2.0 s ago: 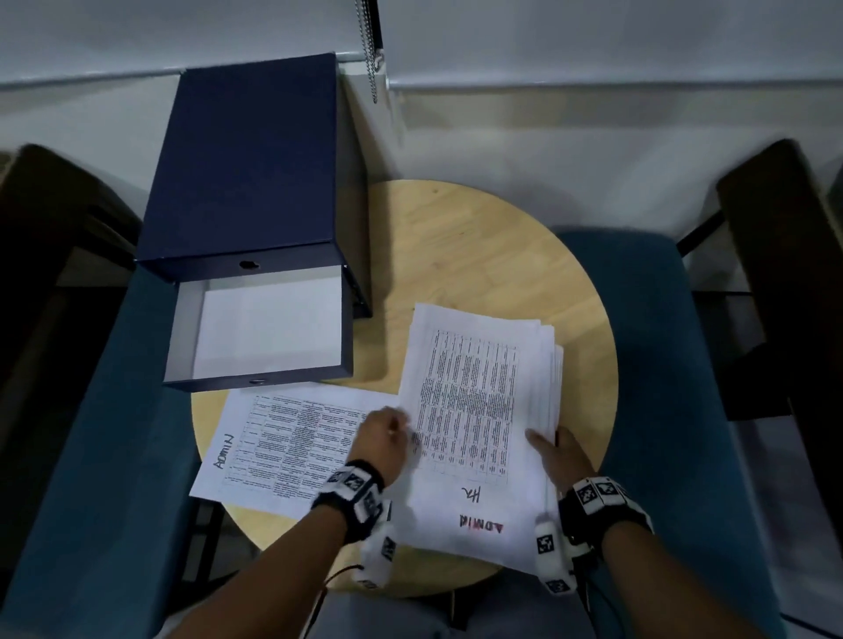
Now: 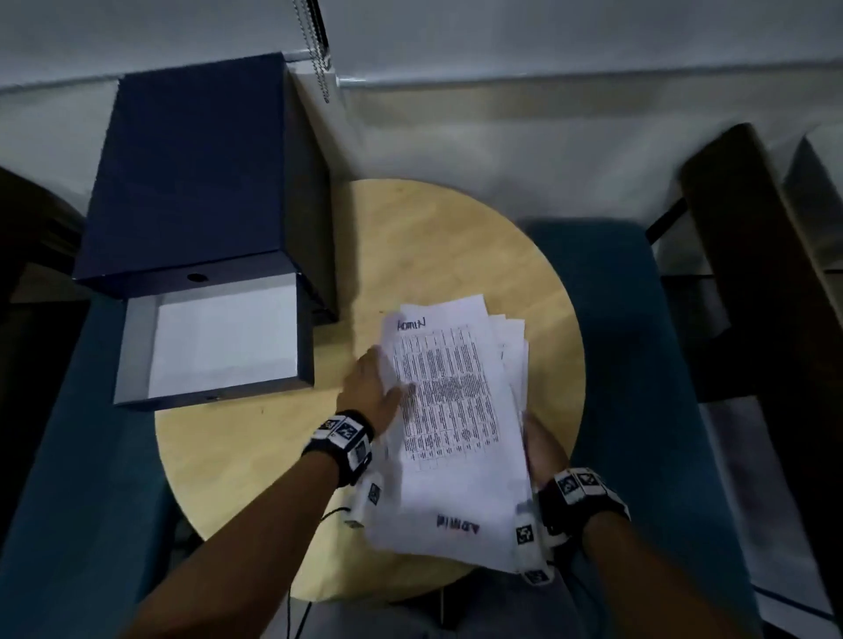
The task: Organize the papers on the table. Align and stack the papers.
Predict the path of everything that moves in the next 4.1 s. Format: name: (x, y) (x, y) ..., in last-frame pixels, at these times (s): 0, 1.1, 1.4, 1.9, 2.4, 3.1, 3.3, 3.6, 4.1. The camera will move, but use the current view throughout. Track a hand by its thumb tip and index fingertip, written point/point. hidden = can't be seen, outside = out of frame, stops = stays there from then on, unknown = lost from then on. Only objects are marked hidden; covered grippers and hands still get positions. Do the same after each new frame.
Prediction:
stack of white printed papers: (461, 441) (442, 350) (445, 341) (438, 350) (436, 327) (416, 344) (413, 336) (415, 331) (407, 324)
printed sheet marked ADMIN in black: (445, 395) (433, 340) (432, 354) (434, 381) (425, 355) (413, 372) (408, 369) (410, 359) (398, 344)
left hand: (402, 384)/(378, 353) (385, 374)/(380, 360) (361, 397)/(371, 364) (338, 399)/(354, 334) (369, 349)/(368, 317) (338, 375)/(316, 305) (336, 360)/(310, 306) (343, 354)/(306, 303) (328, 320)/(316, 306)
right hand: (518, 415)/(503, 427) (503, 394)/(505, 364) (497, 398)/(499, 365) (495, 406)/(503, 352) (479, 355)/(496, 330) (477, 367)/(490, 321) (482, 362)/(503, 310) (481, 345)/(493, 321) (476, 327)/(491, 305)

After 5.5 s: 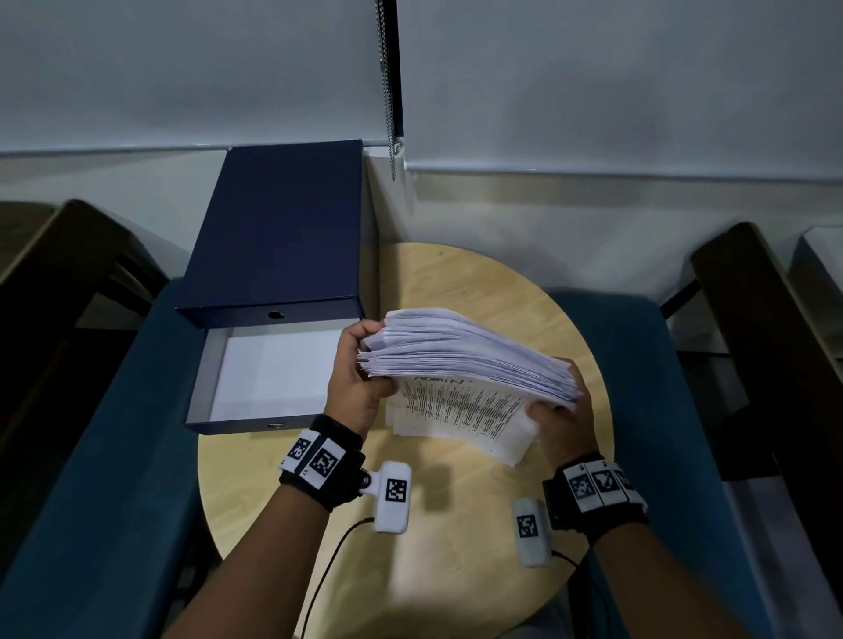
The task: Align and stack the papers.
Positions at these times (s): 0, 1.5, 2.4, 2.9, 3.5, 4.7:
stack of white printed papers: (466, 377) (497, 365) (462, 367) (465, 369) (460, 374) (469, 344)
printed sheet marked ADMIN in black: (461, 408) (485, 399) (455, 387) (465, 385) hidden (466, 365)
left hand: (393, 393)/(383, 334) (429, 386)/(436, 345) (410, 400)/(392, 354) (414, 398)/(406, 366) (405, 382)/(407, 377) (404, 360)/(376, 299)
right hand: (532, 405)/(532, 371) (570, 374)/(569, 344) (518, 407)/(530, 357) (515, 414)/(525, 390) (520, 387)/(513, 391) (529, 375)/(538, 330)

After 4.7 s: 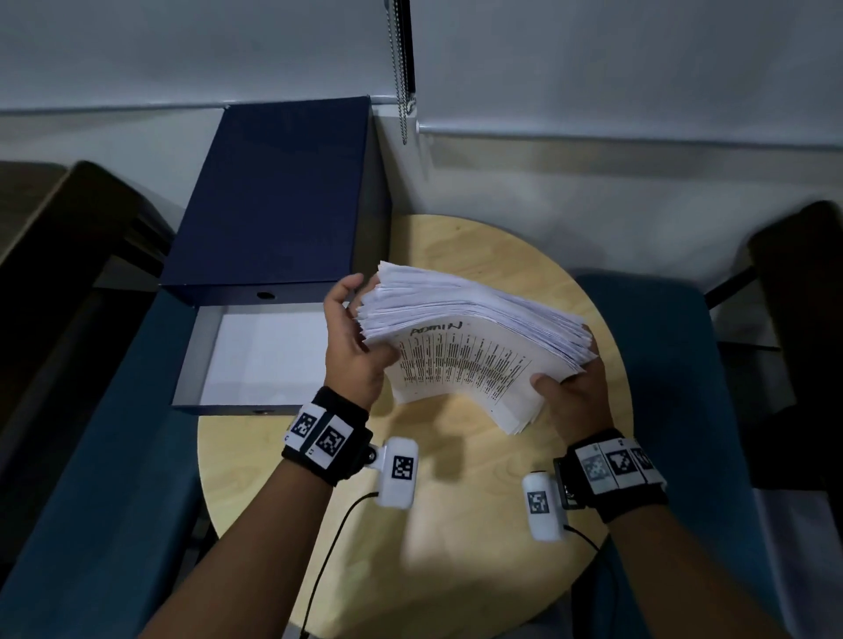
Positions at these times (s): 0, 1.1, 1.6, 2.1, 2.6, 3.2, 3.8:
stack of white printed papers: (469, 340) (478, 336) (477, 342) (476, 348) (476, 343) (480, 342) (512, 387)
printed sheet marked ADMIN in black: (464, 364) (470, 361) (468, 368) (466, 373) (468, 369) (474, 363) (496, 408)
left hand: (393, 355)/(365, 285) (401, 343)/(393, 276) (395, 283)/(393, 285) (411, 295)/(398, 295) (380, 290)/(376, 270) (417, 384)/(383, 273) (444, 362)/(445, 337)
right hand: (537, 378)/(551, 328) (548, 373)/(556, 317) (542, 374)/(561, 321) (536, 374)/(551, 335) (539, 361)/(545, 340) (542, 350)/(548, 329) (591, 392)/(608, 345)

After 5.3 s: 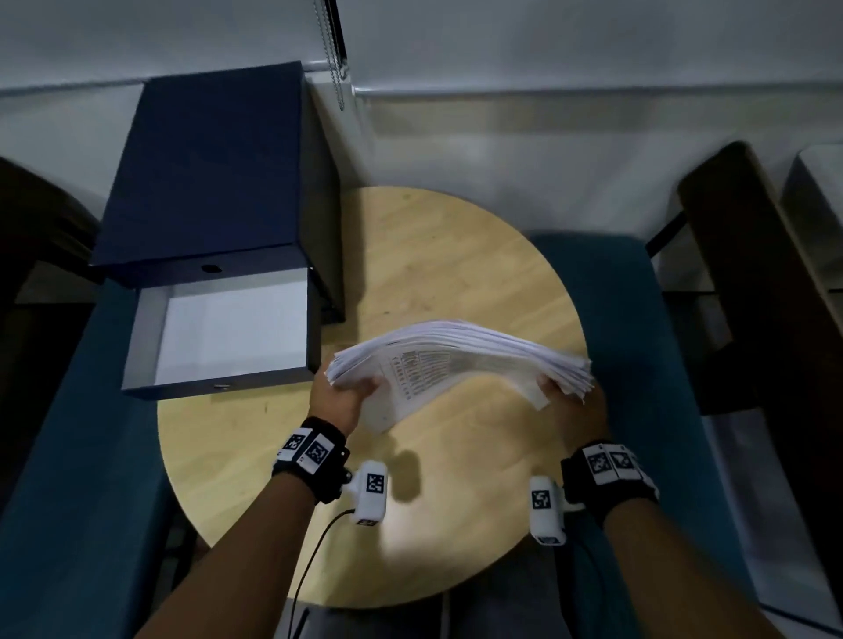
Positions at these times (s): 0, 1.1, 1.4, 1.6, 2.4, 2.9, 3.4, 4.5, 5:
stack of white printed papers: (456, 358) (459, 350) (461, 348) (460, 346) (455, 346) (455, 347) (451, 336) (440, 309) (445, 316)
printed sheet marked ADMIN in black: (445, 368) (446, 366) (448, 365) (447, 364) (442, 363) (442, 363) (448, 354) (438, 332) (443, 335)
left hand: (377, 387)/(366, 359) (363, 348)/(361, 352) (361, 347)/(360, 352) (360, 347)/(361, 351) (381, 376)/(365, 352) (377, 373)/(366, 351) (411, 312)/(435, 298) (387, 299)/(354, 285) (395, 320)/(384, 307)
right hand: (537, 372)/(549, 360) (573, 339)/(574, 330) (579, 339)/(574, 326) (574, 328)/(571, 324) (576, 328)/(572, 322) (581, 330)/(577, 320) (474, 324)/(465, 288) (497, 327)/(507, 300) (484, 338)/(501, 311)

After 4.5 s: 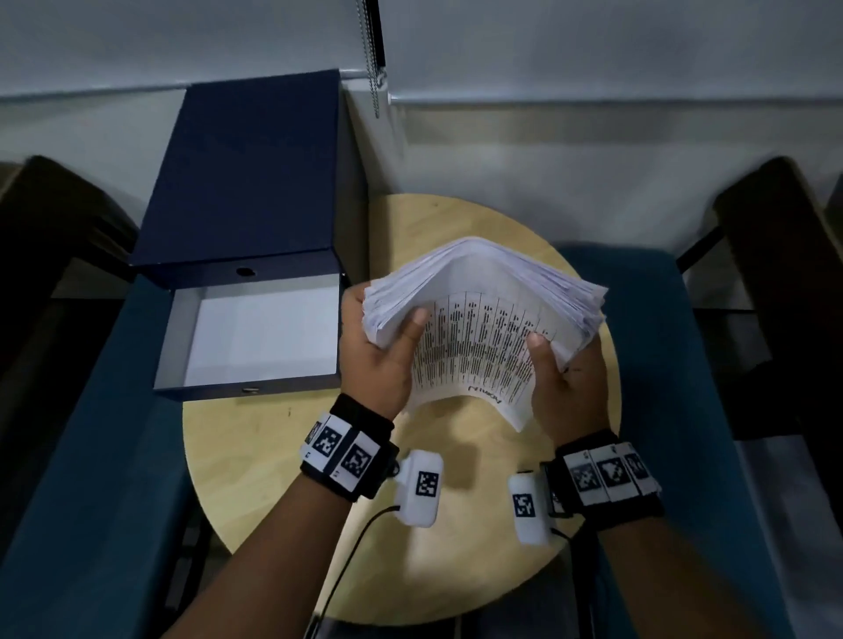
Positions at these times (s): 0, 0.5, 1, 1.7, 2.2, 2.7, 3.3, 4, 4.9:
stack of white printed papers: (479, 321) (478, 327) (457, 305) (467, 305) (474, 325) (461, 310) (474, 321) (468, 318) (465, 369)
printed sheet marked ADMIN in black: (477, 345) (476, 347) (459, 330) (465, 331) (483, 342) (463, 337) (473, 346) (463, 346) (466, 377)
left hand: (430, 310)/(394, 294) (427, 329)/(415, 316) (418, 340)/(397, 314) (410, 310)/(386, 291) (419, 330)/(408, 319) (418, 339)/(411, 328) (423, 359)/(400, 340) (417, 346)/(401, 316) (421, 356)/(417, 341)
right hand: (536, 341)/(548, 314) (519, 352)/(536, 325) (510, 357)/(525, 333) (517, 346)/(542, 290) (501, 364)/(521, 312) (504, 345)/(513, 329) (513, 364)/(535, 328) (507, 385)/(525, 346) (534, 409)/(536, 376)

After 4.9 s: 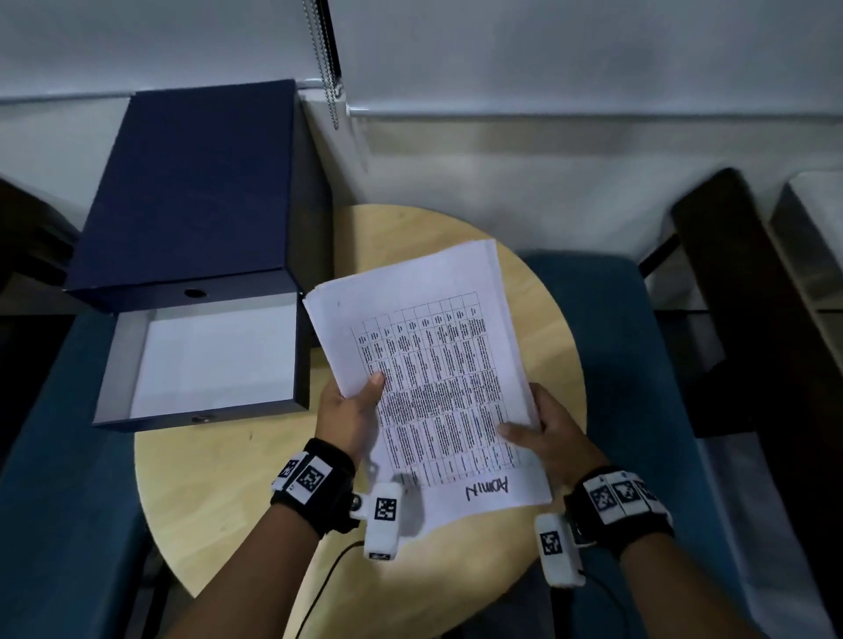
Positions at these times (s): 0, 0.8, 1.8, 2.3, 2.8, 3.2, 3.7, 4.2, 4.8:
stack of white printed papers: (428, 387) (439, 367) (473, 368) (466, 378) (457, 385) (454, 385) (453, 382) (452, 379) (454, 397)
printed sheet marked ADMIN in black: (429, 395) (440, 373) (473, 374) (464, 390) (457, 396) (446, 398) (440, 398) (419, 404) (392, 422)
left hand: (383, 375)/(378, 360) (393, 355)/(313, 315) (370, 358)/(373, 340) (376, 404)/(367, 391) (367, 392)/(354, 386) (364, 392)/(354, 387) (380, 400)/(354, 382) (366, 389)/(356, 376) (373, 378)/(360, 364)
right hand: (498, 426)/(500, 391) (519, 377)/(509, 353) (574, 367)/(577, 342) (548, 392)/(564, 368) (576, 361)/(571, 364) (571, 373)/(581, 371) (578, 381)/(579, 369) (570, 386)/(566, 364) (552, 389)/(552, 359)

